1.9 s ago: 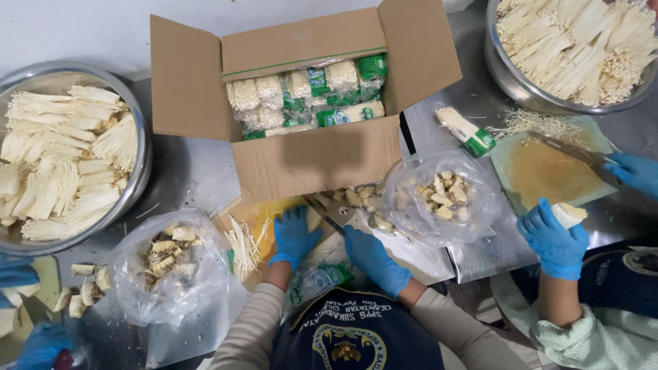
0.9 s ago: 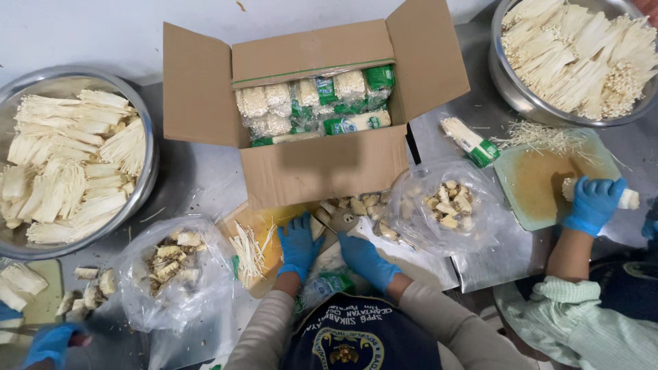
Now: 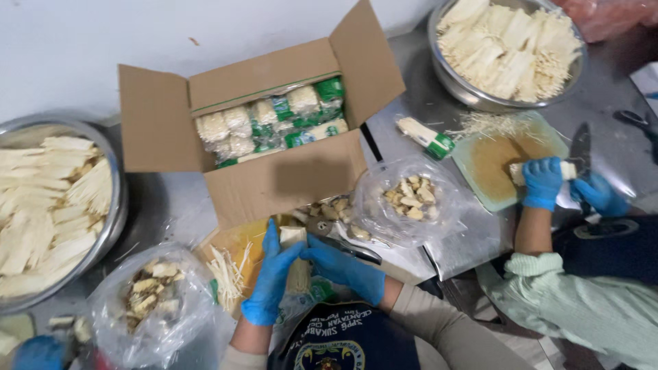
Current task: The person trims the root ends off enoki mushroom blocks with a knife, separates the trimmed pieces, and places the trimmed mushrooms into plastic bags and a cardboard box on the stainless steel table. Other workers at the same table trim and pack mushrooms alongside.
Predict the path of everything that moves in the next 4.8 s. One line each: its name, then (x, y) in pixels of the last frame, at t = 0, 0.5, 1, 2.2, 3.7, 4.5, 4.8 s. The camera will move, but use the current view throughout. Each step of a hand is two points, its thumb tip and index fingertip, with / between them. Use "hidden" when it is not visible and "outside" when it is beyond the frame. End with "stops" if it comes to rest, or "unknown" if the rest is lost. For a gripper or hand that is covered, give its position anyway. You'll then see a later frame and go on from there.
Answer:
steel kitchen knife: (350, 248) (350, 248) (350, 248) hidden (324, 239) (336, 244) (336, 244)
enoki mushroom bunch: (295, 255) (471, 181) (464, 207) (464, 199) stops
enoki mushroom bunch: (424, 137) (424, 137) (424, 137) (306, 253) (245, 271) (284, 290) (298, 276)
green and clear plastic wrapper: (439, 146) (439, 146) (439, 146) (313, 259) (265, 276) (294, 306) (302, 299)
left hand: (298, 245)/(274, 221) (240, 261)/(246, 240) (230, 256)/(242, 243) (282, 238)/(285, 228) (191, 255)/(197, 254) (257, 253)/(258, 250) (286, 276)/(277, 247)
right hand: (301, 254)/(289, 236) (485, 178)/(478, 156) (449, 174)/(452, 167) (339, 260)/(323, 241) (357, 260)/(360, 259) (307, 304)/(302, 281) (303, 290)/(292, 266)

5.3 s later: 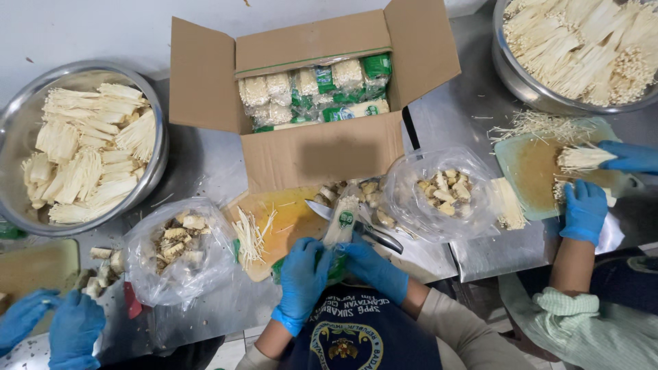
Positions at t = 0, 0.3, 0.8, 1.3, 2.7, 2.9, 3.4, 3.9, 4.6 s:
steel kitchen knife: (360, 226) (360, 226) (360, 226) (360, 226) (339, 218) (335, 219) (343, 200) (332, 211) (348, 208)
enoki mushroom bunch: (340, 226) (339, 227) (349, 225) (373, 212) (257, 244) (267, 241) (314, 208) (313, 211) (310, 216)
green and clear plastic wrapper: (334, 247) (336, 245) (324, 233) (313, 261) hidden hidden hidden hidden hidden
left hand: (328, 253)/(322, 248) (327, 251)/(326, 248) (308, 243)/(306, 244) (297, 261)/(299, 247) (256, 218)/(269, 206) (283, 217)/(284, 207) (331, 208)/(318, 189) (329, 215)/(313, 192) (289, 203)/(287, 206)
right hand: (338, 247)/(328, 232) (338, 244)/(332, 230) (350, 231)/(346, 217) (380, 212)/(372, 200) (358, 230)/(358, 214) (360, 234)/(354, 220) (355, 214)/(357, 208) (350, 232)/(346, 216) (361, 227)/(363, 222)

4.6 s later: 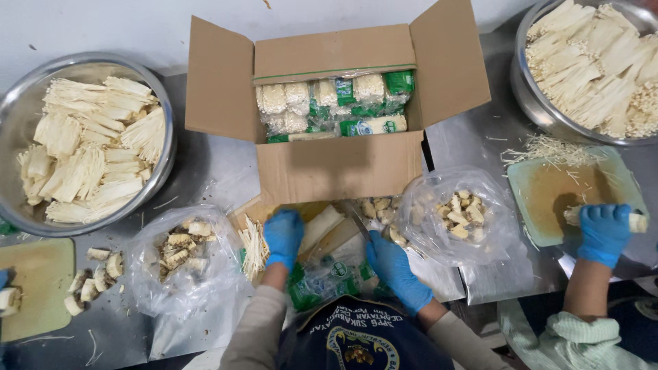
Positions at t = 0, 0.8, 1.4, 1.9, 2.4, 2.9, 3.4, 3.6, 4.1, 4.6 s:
steel kitchen knife: (359, 224) (344, 225) (339, 226) (342, 226) (345, 222) (365, 241) stops
enoki mushroom bunch: (319, 229) (318, 227) (318, 226) (318, 225) (303, 223) (299, 222) (408, 213) (544, 203) (522, 229) (519, 228)
left hand: (299, 214)/(296, 217) (339, 225)/(325, 201) (340, 223)/(324, 202) (340, 220)/(324, 200) (316, 227)/(302, 206) (306, 223)/(290, 205) (307, 235)/(285, 204) (280, 235)/(262, 209) (306, 266)/(287, 239) (332, 292)/(333, 282)
right hand: (370, 243)/(372, 238) (362, 247)/(357, 230) (349, 238)/(346, 229) (346, 236)/(342, 223) (359, 241)/(362, 222) (308, 257)/(309, 218) (414, 227)/(405, 203) (539, 212)/(534, 189) (515, 210)/(518, 206) (355, 127)/(359, 120)

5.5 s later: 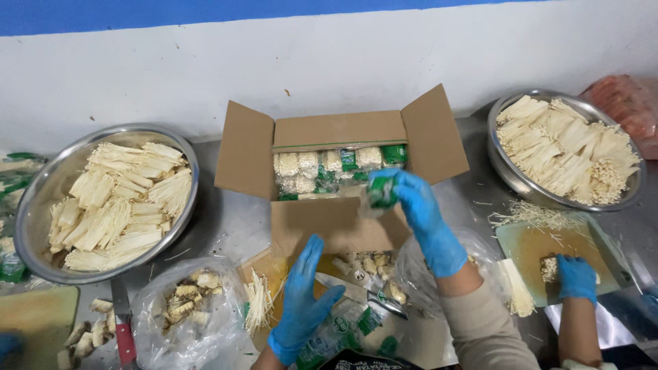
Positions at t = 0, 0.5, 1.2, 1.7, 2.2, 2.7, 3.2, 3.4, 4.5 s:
enoki mushroom bunch: (380, 194) (335, 329) (339, 335) (339, 345) (342, 347) (323, 336) (310, 341) (324, 347) (386, 305)
green and clear plastic wrapper: (380, 191) (337, 314) (341, 328) (341, 341) (343, 345) (319, 329) (298, 330) (315, 334) (314, 289)
left hand: (340, 287)/(318, 244) (342, 330)/(341, 286) (324, 324)/(318, 309) (338, 325)/(338, 316) (335, 323)/(337, 319) (303, 308)/(302, 306) (275, 295)/(278, 298) (299, 295)/(304, 296) (309, 282)/(316, 277)
right hand: (397, 193)/(386, 191) (355, 303)/(346, 287) (360, 296)/(357, 295) (351, 310)/(350, 306) (343, 312)/(348, 309) (341, 309)/(340, 311) (395, 328)/(394, 318) (372, 334)/(367, 325) (404, 299)/(401, 284)

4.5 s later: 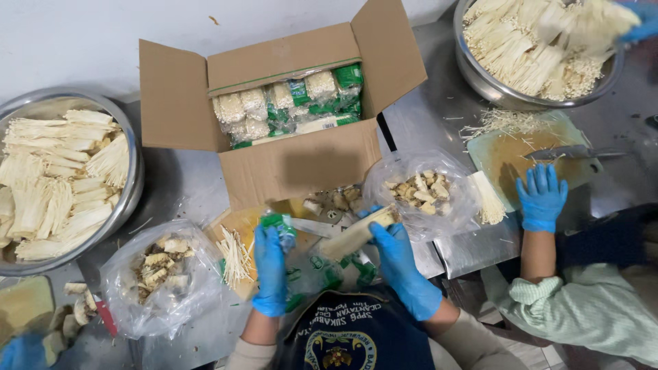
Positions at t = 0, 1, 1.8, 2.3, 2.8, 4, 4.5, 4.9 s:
steel kitchen knife: (317, 228) (317, 228) (320, 212) (312, 212) (311, 208) (311, 219) (320, 225) (327, 230)
enoki mushroom bunch: (357, 234) (299, 217) (294, 213) (298, 214) (298, 215) (285, 223) (320, 227) (496, 178)
green and clear plastic wrapper: (279, 232) (297, 288) hidden hidden hidden hidden hidden hidden
left hand: (274, 226)/(281, 220) (306, 234)/(286, 202) (300, 221)/(283, 204) (306, 221)/(286, 203) (306, 219)/(290, 206) (297, 229)/(281, 209) (309, 237)/(285, 209) (294, 285)/(270, 253)
right hand: (373, 225)/(369, 212) (307, 228)/(300, 213) (337, 234)/(340, 225) (334, 234)/(333, 225) (327, 231)/(323, 224) (326, 231)/(327, 220) (318, 240)/(319, 212) (490, 177)/(504, 162)

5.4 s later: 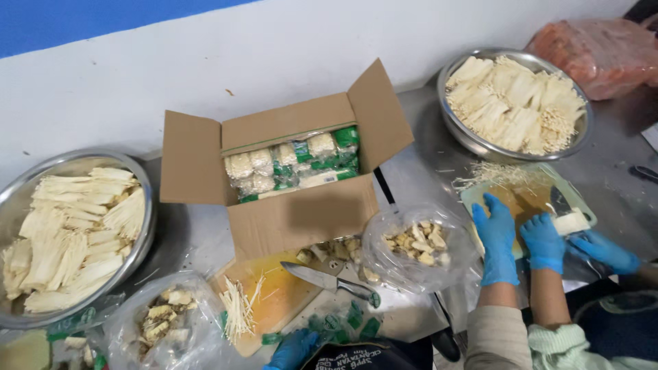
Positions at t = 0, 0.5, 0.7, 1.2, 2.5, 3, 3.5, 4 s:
packet of enoki mushrooms: (321, 145) (323, 147) (322, 147) (304, 219) (305, 329) (340, 326) (260, 329) (308, 335)
left hand: (326, 330)/(316, 322) (324, 322)/(319, 308) (321, 319)/(318, 300) (283, 265)/(280, 244) (299, 310)/(299, 301) (323, 321)/(326, 307) (204, 308)/(209, 308) (280, 292)/(283, 288)
right hand: (469, 199)/(479, 185) (320, 152)/(307, 139) (320, 152)/(311, 144) (353, 230)/(340, 209) (308, 295)/(309, 293) (337, 289)/(337, 297) (371, 290)/(376, 289) (319, 315)/(313, 307)

